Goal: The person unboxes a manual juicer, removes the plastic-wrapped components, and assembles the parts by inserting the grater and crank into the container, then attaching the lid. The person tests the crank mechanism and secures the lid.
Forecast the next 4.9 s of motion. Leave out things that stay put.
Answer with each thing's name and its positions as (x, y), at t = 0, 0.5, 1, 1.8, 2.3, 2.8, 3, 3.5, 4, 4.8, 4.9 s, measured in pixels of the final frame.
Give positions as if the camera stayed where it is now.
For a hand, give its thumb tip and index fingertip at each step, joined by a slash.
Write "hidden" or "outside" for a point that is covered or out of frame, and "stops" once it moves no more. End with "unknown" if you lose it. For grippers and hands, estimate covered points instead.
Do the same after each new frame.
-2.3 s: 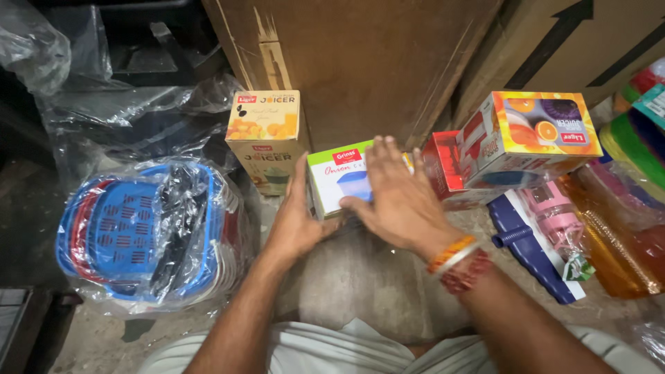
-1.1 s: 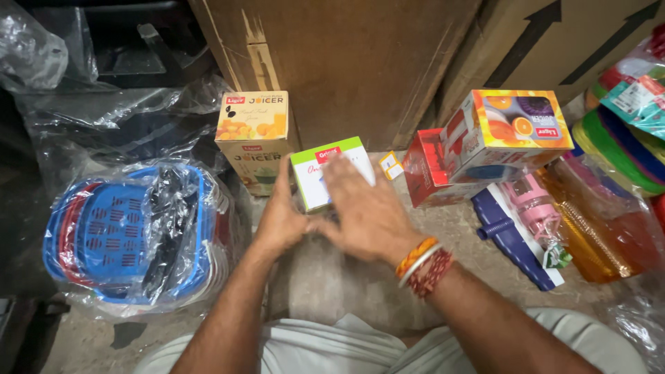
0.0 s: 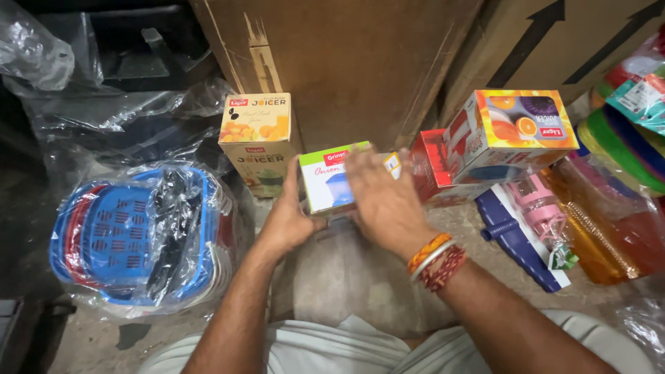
white and green onion cutter box: (335, 181) (350, 184) (351, 190) (348, 201) (355, 210) (361, 212) (355, 211) stops
left hand: (328, 223)/(293, 155) (354, 240)/(340, 153) (334, 229)/(309, 152) (319, 228)/(310, 169) (340, 244)/(295, 176) (318, 236)/(291, 182) (320, 247)/(287, 188) (323, 220)/(304, 198) (316, 218)/(298, 202) (314, 226)/(300, 201) (312, 227)/(298, 203)
right hand: (358, 212)/(352, 157) (368, 222)/(372, 156) (366, 223)/(388, 176) (361, 240)/(383, 182) (374, 241)/(391, 182) (334, 247)/(314, 211) (352, 246)/(337, 200) (398, 196)/(397, 189) (398, 192)/(403, 183) (320, 270)/(324, 214) (331, 263)/(337, 212)

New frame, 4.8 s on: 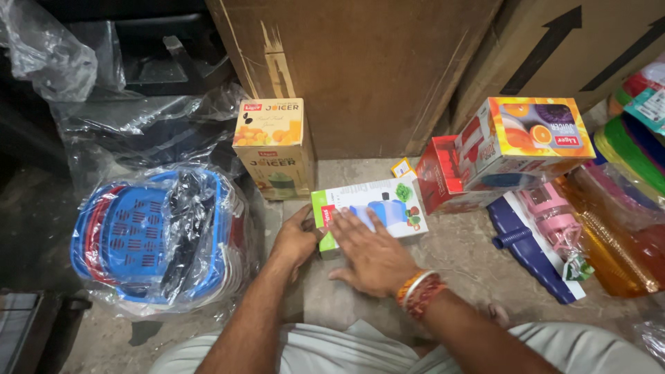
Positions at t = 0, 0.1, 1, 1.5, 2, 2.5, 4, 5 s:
white and green onion cutter box: (370, 212) (367, 213) (361, 220) (366, 227) (364, 221) (368, 211) (364, 216) (361, 215)
left hand: (325, 229)/(312, 204) (324, 229)/(310, 205) (315, 217)/(304, 204) (313, 205)/(309, 212) (312, 214)/(303, 204) (322, 232)/(305, 206) (330, 231)/(309, 190) (325, 230)/(314, 225)
right hand: (330, 273)/(336, 218) (342, 266)/(349, 215) (395, 213)/(414, 193) (413, 195)/(418, 203) (409, 216)/(419, 196) (416, 226)/(426, 198) (420, 186)/(415, 199) (377, 229)/(393, 193)

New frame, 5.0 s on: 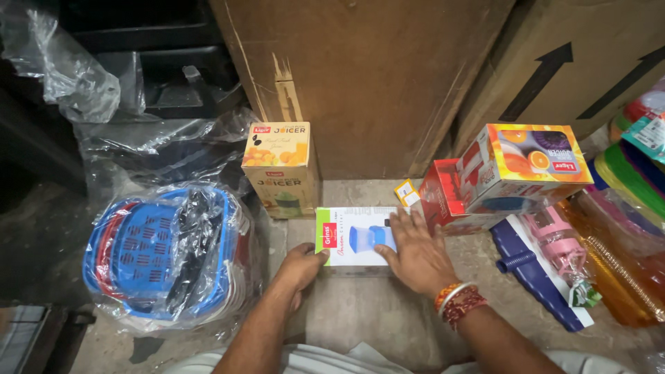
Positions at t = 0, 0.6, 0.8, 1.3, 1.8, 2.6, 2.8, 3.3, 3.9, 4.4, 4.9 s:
white and green onion cutter box: (364, 237) (360, 231) (353, 217) (363, 214) (366, 216) (374, 219) (370, 226) (364, 226) (366, 214) (367, 219) (351, 213)
clear container with teal grater top: hidden hidden hidden hidden hidden hidden hidden hidden (378, 214) (378, 214) (352, 215)
clear plastic bag: hidden hidden hidden hidden hidden hidden hidden hidden (379, 212) (379, 212) (360, 203)
left hand: (329, 251)/(318, 245) (341, 235)/(315, 217) (345, 238)/(314, 200) (339, 240)/(333, 195) (331, 225)/(332, 194) (331, 212)/(332, 198) (331, 201)/(333, 206) (328, 206)/(314, 186) (380, 238)/(329, 188) (333, 218)/(325, 189) (317, 213)/(325, 190)
right hand: (379, 250)/(395, 215) (387, 236)/(410, 207) (383, 237)/(396, 207) (390, 226)/(394, 195) (394, 223)/(393, 204) (399, 211)/(407, 197) (384, 208)/(407, 206) (384, 244)/(396, 183) (412, 223)/(408, 216) (416, 211)/(414, 205) (348, 237)/(357, 199)

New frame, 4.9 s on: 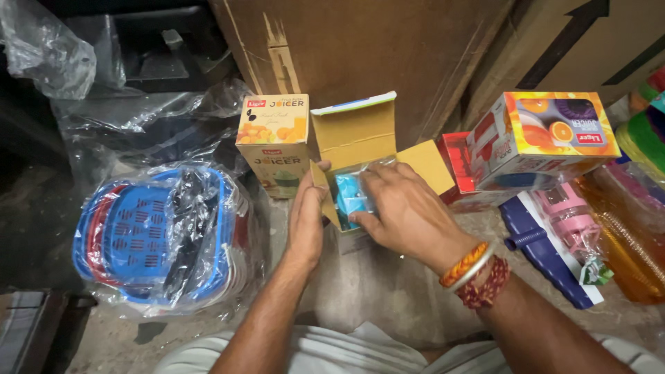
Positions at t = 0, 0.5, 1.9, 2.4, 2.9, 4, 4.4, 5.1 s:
white and green onion cutter box: (355, 190) (356, 186) (355, 180) (354, 180) (348, 183) (257, 212) (255, 199) (260, 201)
clear container with teal grater top: (357, 193) (342, 194) (373, 153) (354, 161) (348, 165) (440, 144) (432, 154) (421, 167)
clear container with teal base: hidden hidden hidden hidden hidden (378, 182) (378, 192) (359, 199)
clear plastic bag: (366, 179) hidden (387, 145) (371, 153) (364, 150) (415, 155) (407, 167) (391, 181)
left hand: (318, 190)/(327, 165) (328, 183)/(324, 160) (355, 236)/(310, 172) (353, 236)/(314, 175) (353, 242)/(303, 180) (319, 244)/(237, 264) (309, 236)/(256, 268) (326, 190)/(331, 190)
right hand: (352, 217)/(363, 175) (348, 216)/(361, 192) (378, 60)/(390, 79) (348, 182)/(396, 101) (349, 177)/(387, 86) (448, 152)/(482, 103) (433, 165)/(467, 123) (444, 171)/(442, 147)

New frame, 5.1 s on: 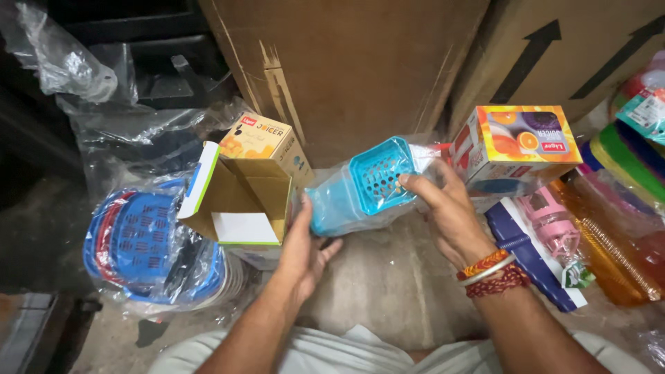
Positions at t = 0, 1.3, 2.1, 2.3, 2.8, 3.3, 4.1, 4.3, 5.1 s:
clear container with teal grater top: (389, 176) (381, 191) (430, 120) (405, 145) (382, 189) (378, 180) stops
clear container with teal base: (335, 206) (339, 223) (362, 240) (372, 257) (372, 261) (370, 244) (373, 225) (384, 198) (388, 177)
teal lid: hidden hidden (358, 241) (368, 258) (370, 263) (367, 245) (376, 208) (399, 182) (400, 169)
clear plastic bag: (366, 189) (355, 189) (372, 215) (389, 236) (387, 247) (376, 223) (363, 236) (364, 254) (460, 266)
left hand: (304, 197)/(313, 199) (318, 225)/(330, 218) (330, 244)/(341, 239) (340, 254)/(352, 251) (345, 251)/(353, 250) (339, 246)/(353, 240) (336, 242)/(348, 240) (335, 250)/(343, 249) (376, 247)/(380, 254)
right hand: (405, 178)/(408, 157) (401, 191)/(410, 175) (479, 137)/(464, 129) (438, 161)/(432, 154) (404, 203)/(407, 193) (410, 206)/(404, 200) (385, 237)/(392, 222) (406, 212)/(415, 197) (399, 201)/(412, 186)

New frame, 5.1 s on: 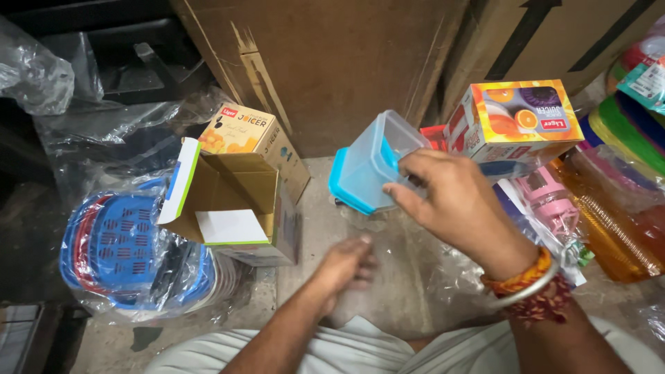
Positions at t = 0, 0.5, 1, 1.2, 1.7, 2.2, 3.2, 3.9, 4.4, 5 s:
clear container with teal base: (376, 166) (349, 207) (353, 217) (348, 212) (332, 211) (331, 212) (334, 202) (347, 202) (330, 189) (318, 184)
teal lid: (389, 156) (342, 205) (349, 197) (394, 185) (394, 239) (401, 236) hidden (384, 252) (384, 252) hidden
left hand: (369, 237)/(373, 244) (358, 235)/(313, 180) (355, 245)/(320, 184) (352, 244)/(309, 187) (318, 201)/(313, 199) (303, 195)/(324, 208) (333, 198)/(323, 179) (315, 188)/(336, 181) (311, 191)/(321, 185) (301, 187)/(328, 183)
right hand: (390, 191)/(403, 174) (366, 235)/(364, 216) (368, 206)/(372, 199) (405, 179)/(407, 168) (400, 233)/(400, 220) (406, 227)/(404, 216) (348, 205)/(367, 170) (360, 195)/(361, 170) (305, 267)/(318, 204) (322, 252)/(316, 203)

